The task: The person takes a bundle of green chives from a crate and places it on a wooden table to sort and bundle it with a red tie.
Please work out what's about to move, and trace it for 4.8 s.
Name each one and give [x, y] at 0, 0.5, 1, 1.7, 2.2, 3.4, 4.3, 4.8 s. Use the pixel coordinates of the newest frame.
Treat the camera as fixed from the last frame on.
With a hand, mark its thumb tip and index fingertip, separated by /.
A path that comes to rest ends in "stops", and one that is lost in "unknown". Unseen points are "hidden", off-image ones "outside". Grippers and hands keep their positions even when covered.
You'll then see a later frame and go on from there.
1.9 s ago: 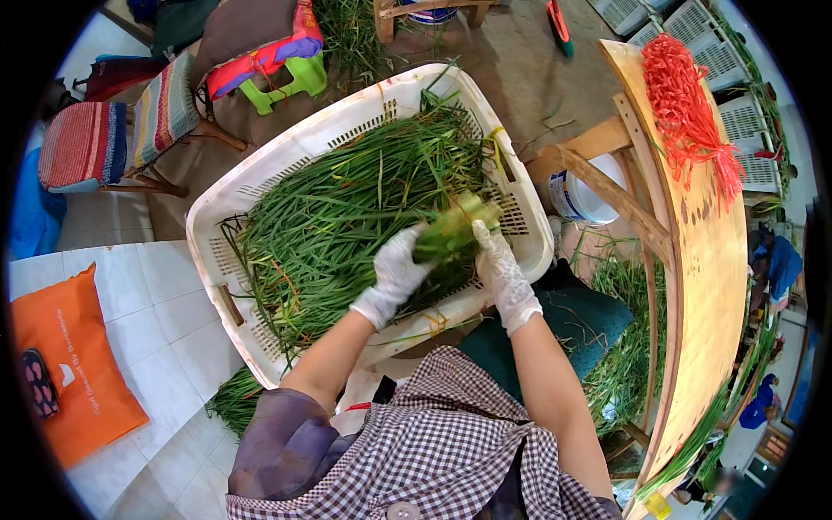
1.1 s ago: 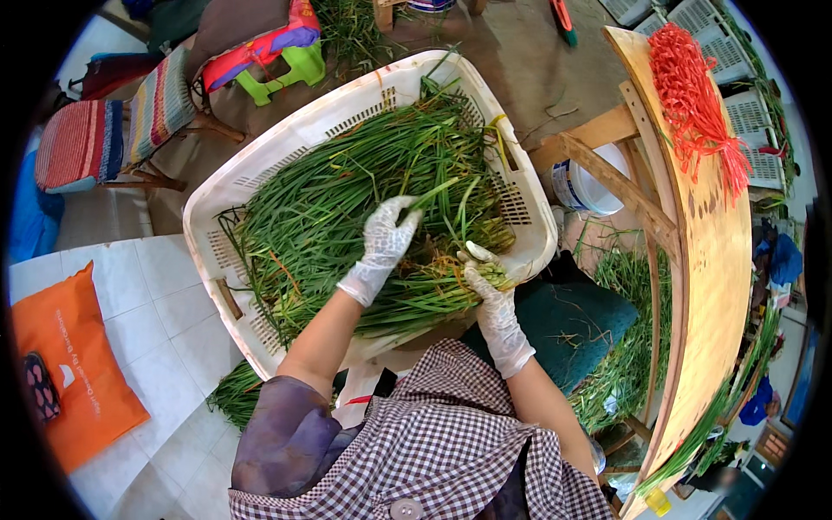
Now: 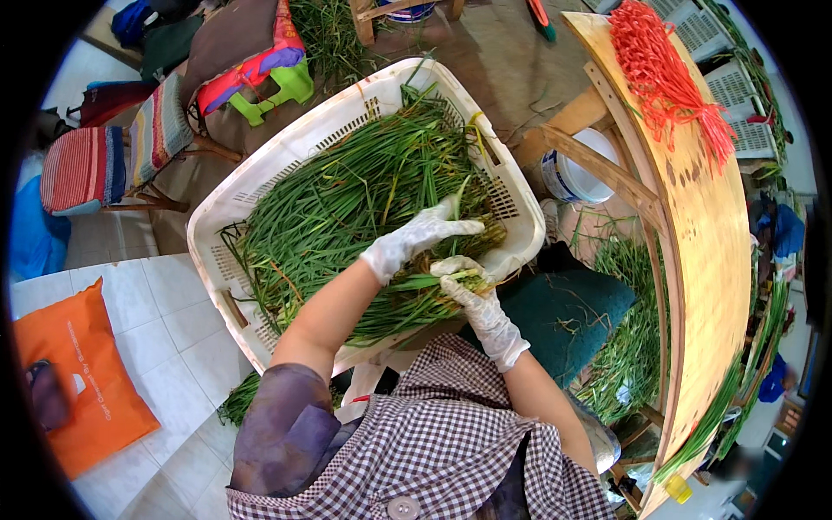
bunch of green chives: [403, 302] [409, 294] [408, 305] [399, 308] [399, 320] [676, 412] hidden hidden
left hand: [472, 224]/[463, 206] [442, 40]/[474, 11] [404, 222]/[391, 219] [368, 268]/[371, 237] [601, 479]/[636, 452] [656, 389]/[657, 410] unknown
right hand: [443, 280]/[440, 269] [482, 271]/[475, 261] [465, 284]/[462, 274] [470, 276]/[469, 267] [492, 281]/[483, 274] [621, 486]/[642, 473] unknown

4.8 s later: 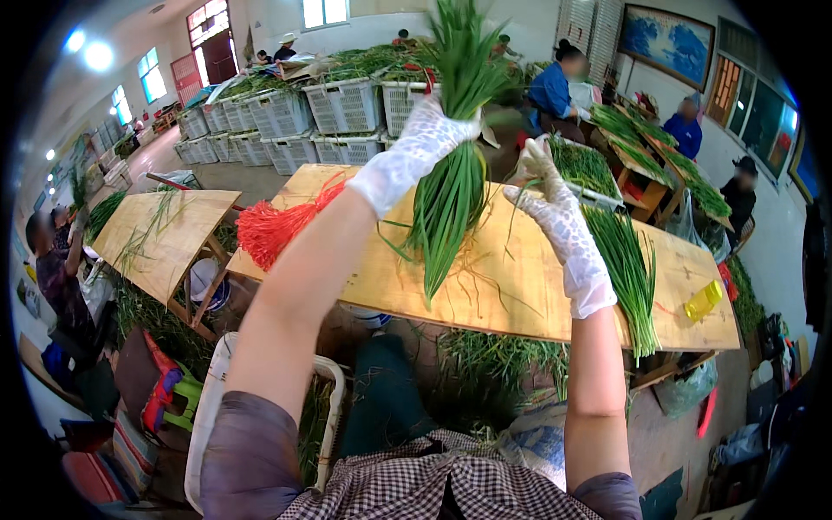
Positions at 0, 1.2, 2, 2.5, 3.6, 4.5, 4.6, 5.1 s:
bunch of green chives: [455, 156] [409, 178] [395, 233] [443, 302] [371, 289] [379, 259] [371, 262] [380, 263]
left hand: [484, 126]/[482, 104] [437, 133]/[432, 128] [333, 106]/[336, 120] [351, 194]/[365, 214] [255, 208]/[267, 222] [255, 211]/[265, 226] [249, 213]/[259, 229] [249, 183]/[263, 201]
right hand: [505, 196]/[531, 146] [498, 293]/[513, 270] [511, 397]/[501, 382] [517, 334]/[505, 346] [541, 385]/[552, 355] [558, 346]/[556, 339] [541, 353]/[537, 343] [564, 378]/[555, 373]

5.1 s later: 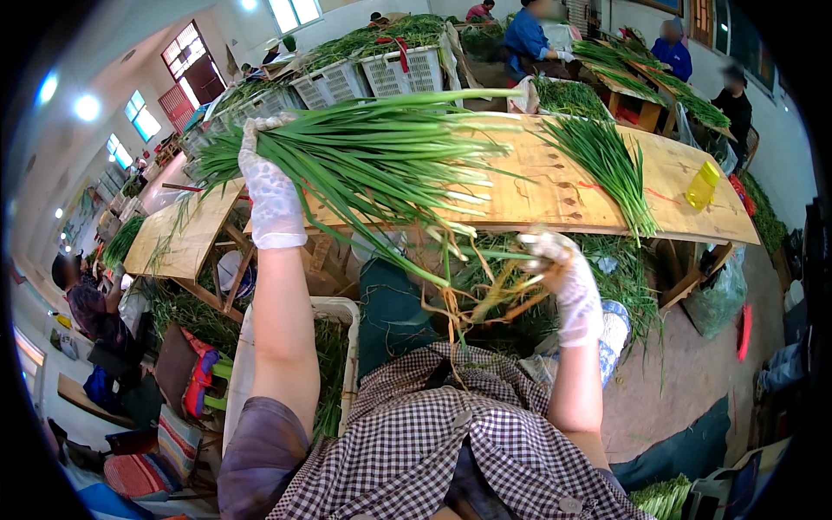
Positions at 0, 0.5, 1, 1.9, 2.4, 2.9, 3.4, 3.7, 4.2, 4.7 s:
bunch of green chives: [358, 156] [394, 149] [395, 153] [359, 140] [378, 142] [389, 143] [400, 171] [401, 168] [414, 152] [416, 135]
left hand: [252, 117]/[262, 123] [285, 108]/[298, 116] [295, 106]/[306, 115] [261, 127]/[271, 124] [284, 130]/[296, 124] [286, 134]/[302, 124] [305, 123]/[320, 121] [300, 114]/[315, 113] [282, 97]/[307, 87] [259, 74]/[284, 55]
right hand: [547, 236]/[540, 235] [467, 219]/[479, 204] [450, 208]/[457, 197] [492, 246]/[494, 246] [491, 180]/[501, 178] [478, 171]/[469, 178] [502, 199]/[501, 174] [554, 194]/[540, 193] [473, 226]/[460, 214] [474, 244]/[482, 224]

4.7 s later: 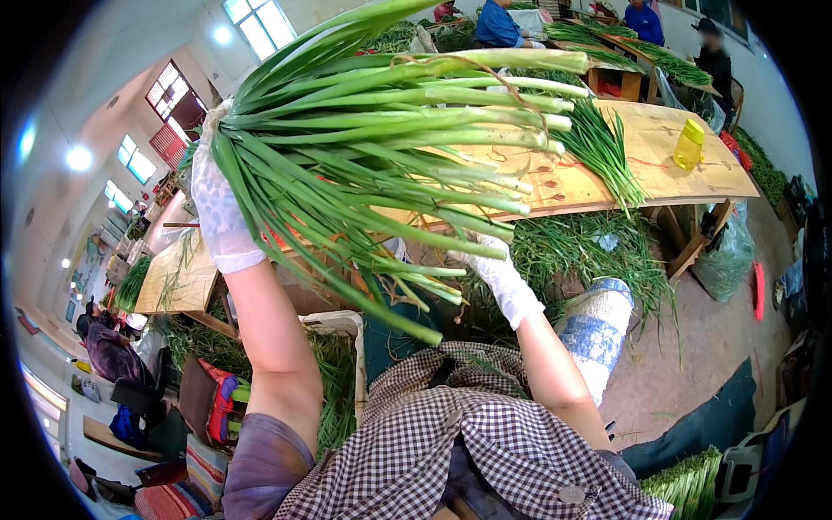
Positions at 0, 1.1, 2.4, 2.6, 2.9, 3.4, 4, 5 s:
bunch of green chives: [364, 149] [373, 147] [321, 149] [331, 145] [324, 154] [329, 158] [332, 151] [328, 183]
left hand: [213, 125]/[232, 103] [229, 141]/[244, 118] [225, 159]/[235, 153] [231, 158]/[242, 153] [231, 165]/[242, 161] [226, 163]/[235, 158] [228, 161]/[237, 150] [230, 188]/[238, 182]
right hand: [453, 243]/[460, 222] [460, 217]/[451, 220] [460, 229]/[455, 217] [478, 211]/[468, 209] [442, 224]/[439, 203] [487, 224]/[476, 216] [396, 237]/[392, 245] [505, 174]/[494, 171]

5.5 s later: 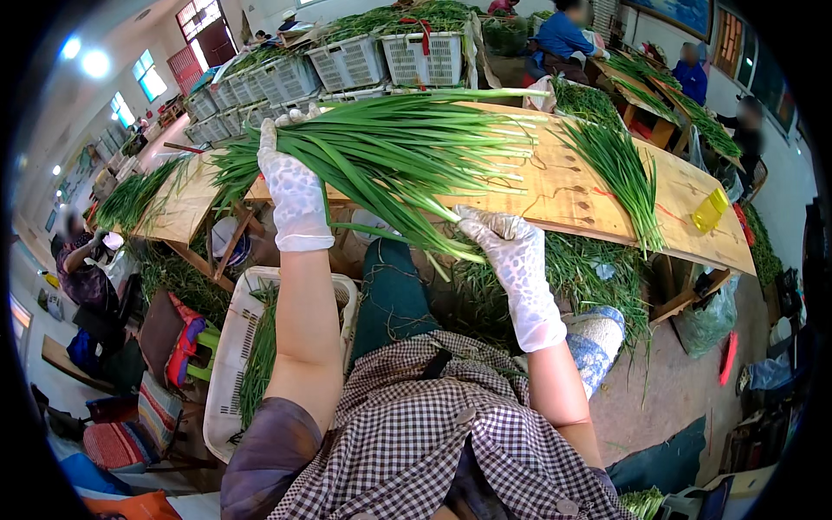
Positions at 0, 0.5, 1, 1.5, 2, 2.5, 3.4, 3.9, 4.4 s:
bunch of green chives: [380, 156] [389, 164] [381, 161] [396, 153] [387, 106] [394, 115] [373, 170] [371, 192] [350, 193]
left hand: [268, 122]/[281, 121] [281, 127]/[292, 127] [268, 120]/[280, 116] [285, 96]/[297, 99] [268, 77]/[284, 71] [277, 85]/[290, 82] [263, 132]/[274, 135] [272, 136]/[283, 142] [257, 139]/[265, 144]
right hand: [468, 227]/[471, 212] [466, 242]/[456, 219] [524, 212]/[520, 206] [484, 228]/[477, 208] [518, 246]/[519, 225] [506, 226]/[496, 218] [537, 209]/[551, 188] [510, 205]/[522, 192] [574, 239]/[580, 234]

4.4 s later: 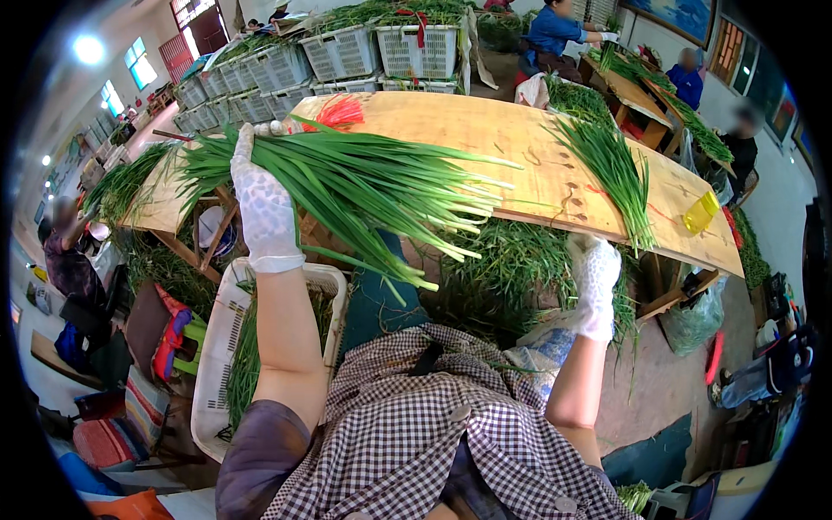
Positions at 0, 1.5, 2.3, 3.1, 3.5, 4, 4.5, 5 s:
bunch of green chives: [345, 182] [364, 188] [364, 180] [360, 178] [366, 190] [378, 189] [360, 194] [373, 211]
left hand: [252, 125]/[261, 130] [261, 139]/[269, 141] [255, 144]/[264, 149] [251, 140]/[261, 147] [257, 140]/[267, 147] [262, 142]/[273, 147] [254, 153]/[263, 153] [276, 140]/[288, 146]
right hand: [567, 235]/[572, 229] [539, 220]/[545, 214] [558, 210]/[556, 216] [505, 233]/[513, 210] [515, 231]/[514, 221] [457, 244]/[458, 231] [535, 253]/[542, 233] [483, 263]/[465, 248]

